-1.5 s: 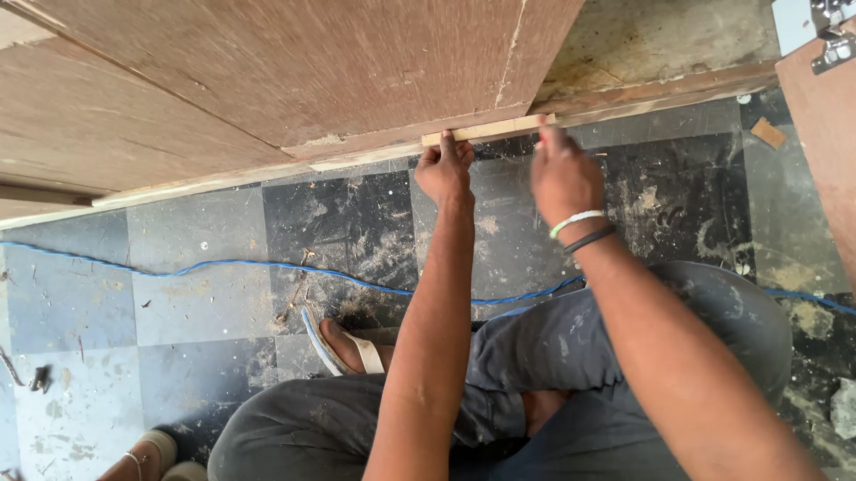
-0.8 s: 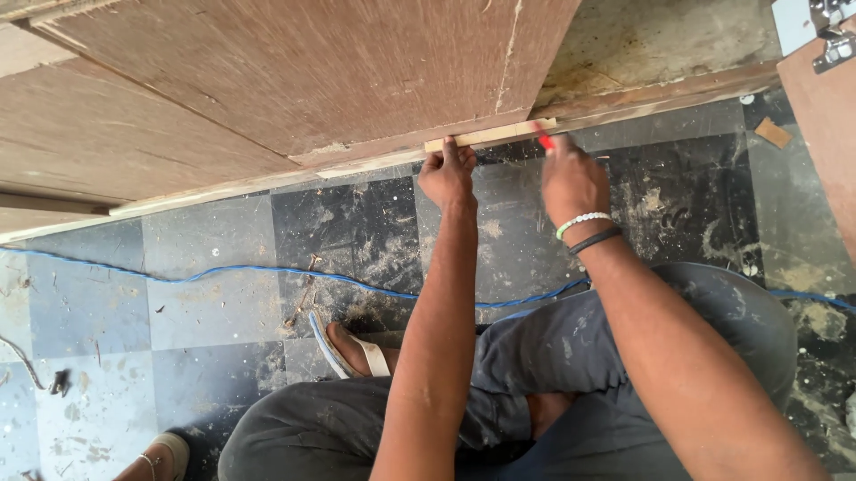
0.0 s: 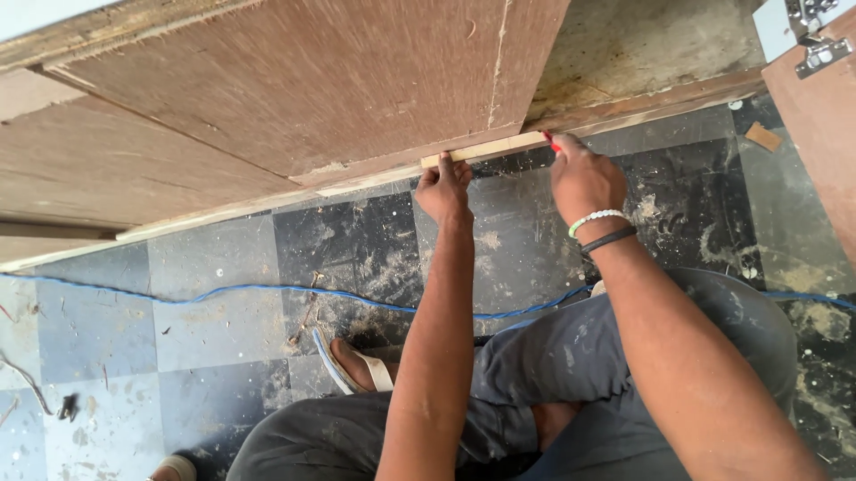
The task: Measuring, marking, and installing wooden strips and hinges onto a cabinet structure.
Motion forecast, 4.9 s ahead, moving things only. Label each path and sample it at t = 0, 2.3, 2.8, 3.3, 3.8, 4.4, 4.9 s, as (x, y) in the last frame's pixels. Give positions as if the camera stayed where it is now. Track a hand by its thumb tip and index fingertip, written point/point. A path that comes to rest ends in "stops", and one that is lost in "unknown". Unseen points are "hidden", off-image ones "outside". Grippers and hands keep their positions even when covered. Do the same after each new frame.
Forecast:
thin pale wooden strip: (484, 148) (417, 288) (424, 294) (418, 297) (407, 297) (409, 299) (409, 305)
red marker pen: (552, 143) hidden hidden hidden (611, 108) (653, 61) (690, 16)
plywood cabinet door with seam: (821, 134) (821, 134) (821, 134) (775, 101) (704, 53) (663, 57) (778, 19)
left hand: (443, 152)/(453, 159) (406, 260)/(392, 264) (418, 264)/(405, 267) (408, 267)/(394, 273) (398, 268)/(388, 269) (400, 270)/(390, 272) (398, 274)/(387, 279)

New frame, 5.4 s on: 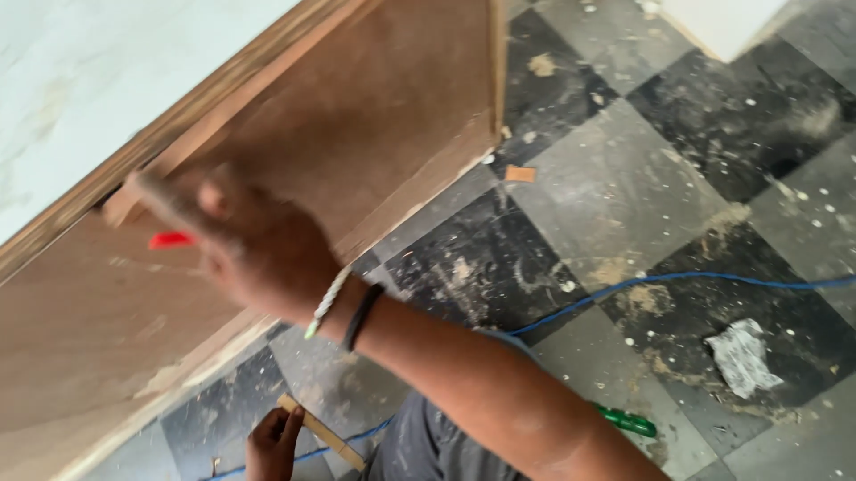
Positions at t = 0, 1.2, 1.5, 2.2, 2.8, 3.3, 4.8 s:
thin pale wooden strip: (322, 432) (358, 179) (533, 61) outside (548, 4) outside (528, 164)
red marker pen: (174, 240) (400, 200) (562, 107) (552, 47) (586, 50) (554, 59) (540, 182)
plywood cabinet door with seam: (341, 134) (369, 130) stops
left hand: (300, 410)/(299, 426) (333, 228)/(338, 227) (377, 368)/(378, 366) (393, 392)/(392, 395) stops
right hand: (205, 227)/(138, 173) (382, 211)/(381, 205) (539, 102)/(519, 86) (542, 40)/(538, 15) (534, 43)/(544, 41) (527, 29)/(535, 33) (531, 176)/(534, 171)

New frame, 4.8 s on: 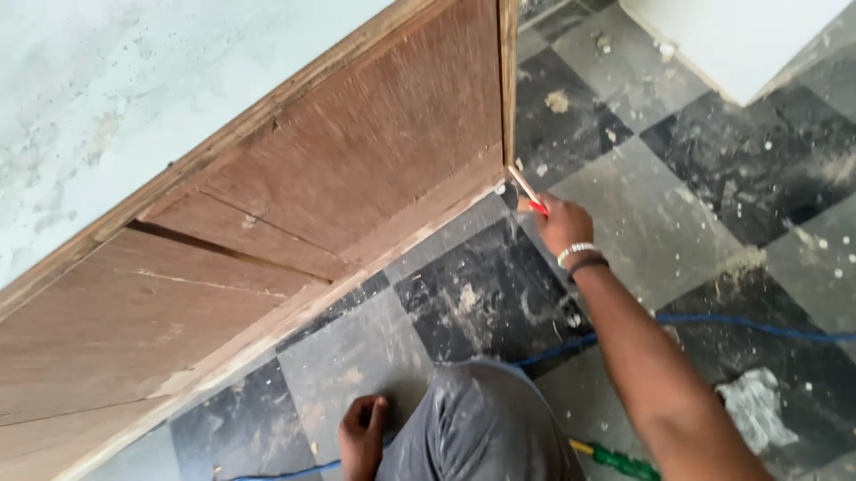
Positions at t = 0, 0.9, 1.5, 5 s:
thin pale wooden strip: (527, 188) (539, 227) (606, 309) (433, 316)
red marker pen: (538, 207) (559, 246) (632, 330) (447, 303)
left hand: (379, 396)/(378, 398) (378, 397)/(376, 398) (317, 288)/(250, 288) outside
right hand: (528, 201)/(533, 196) (541, 247)/(547, 249) (601, 331)/(599, 330) (451, 321)/(440, 291)

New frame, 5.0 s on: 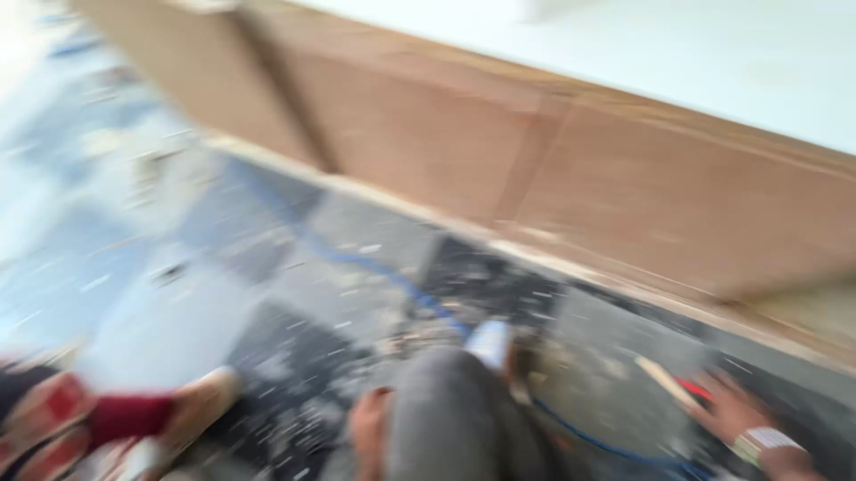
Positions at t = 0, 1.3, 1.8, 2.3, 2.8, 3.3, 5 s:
thin pale wooden strip: (669, 383) outside stops
long yellow screwdriver with green handle: hidden outside outside outside outside outside (824, 245)
left hand: (383, 397)/(388, 392) (607, 399)/(607, 368) (640, 424)/(639, 387) (693, 429)/(686, 400) outside (818, 307)/(821, 282) unknown

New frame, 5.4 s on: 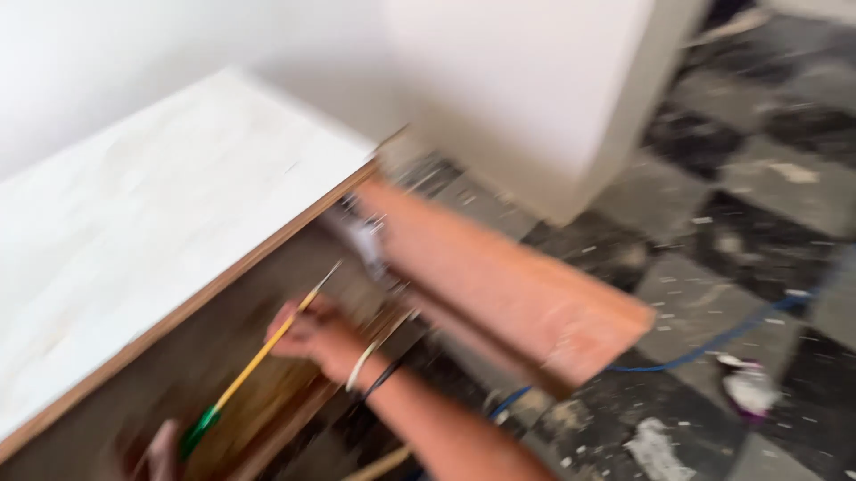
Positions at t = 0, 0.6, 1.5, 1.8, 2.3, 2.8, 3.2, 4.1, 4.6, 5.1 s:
long yellow screwdriver with green handle: (257, 359) (278, 304) (281, 296) (280, 291) (293, 326) (320, 358) (321, 354) (325, 344) (282, 311) (270, 298)
left hand: (249, 430)/(243, 425) (217, 366)/(210, 364) (215, 351)/(211, 355) (217, 351)/(190, 347) (235, 374)/(229, 371) (274, 403)/(268, 406) (279, 395)/(271, 396) (278, 387)/(267, 381) (227, 372)/(215, 374) (206, 363)/(192, 366)
right hand: (276, 336)/(276, 335) (345, 240)/(338, 244) (349, 240)/(345, 239) (350, 240)/(343, 237) (354, 277)/(347, 278) (379, 306)/(375, 300) (380, 299)/(376, 295) (385, 294)/(378, 288) (349, 254)/(346, 255) (344, 242)/(337, 239)

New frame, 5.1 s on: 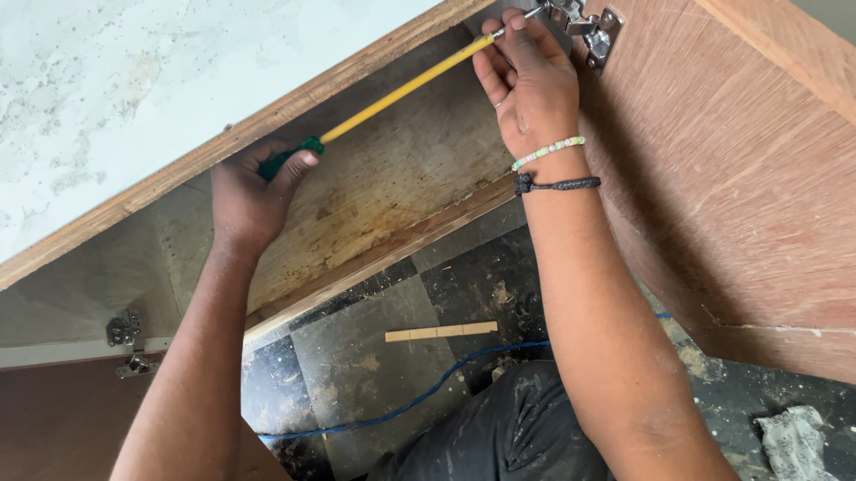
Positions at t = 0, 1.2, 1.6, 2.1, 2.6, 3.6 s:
plywood cabinet door with seam: (722, 187) (722, 187) (722, 187) (768, 204) (542, 165) (475, 138)
long yellow screwdriver with green handle: (399, 94) (421, 79) (430, 272) (412, 348) (381, 349) (376, 347)
left hand: (316, 161)/(301, 159) (319, 142)/(302, 130) (386, 339)/(387, 330) (390, 408)/(404, 402) (382, 400)/(399, 406) (386, 390)/(400, 402)
right hand: (521, 26)/(510, 19) (557, 26)/(549, 10) (546, 218)/(558, 165) outside (447, 434)/(424, 333) (396, 294)/(373, 257)

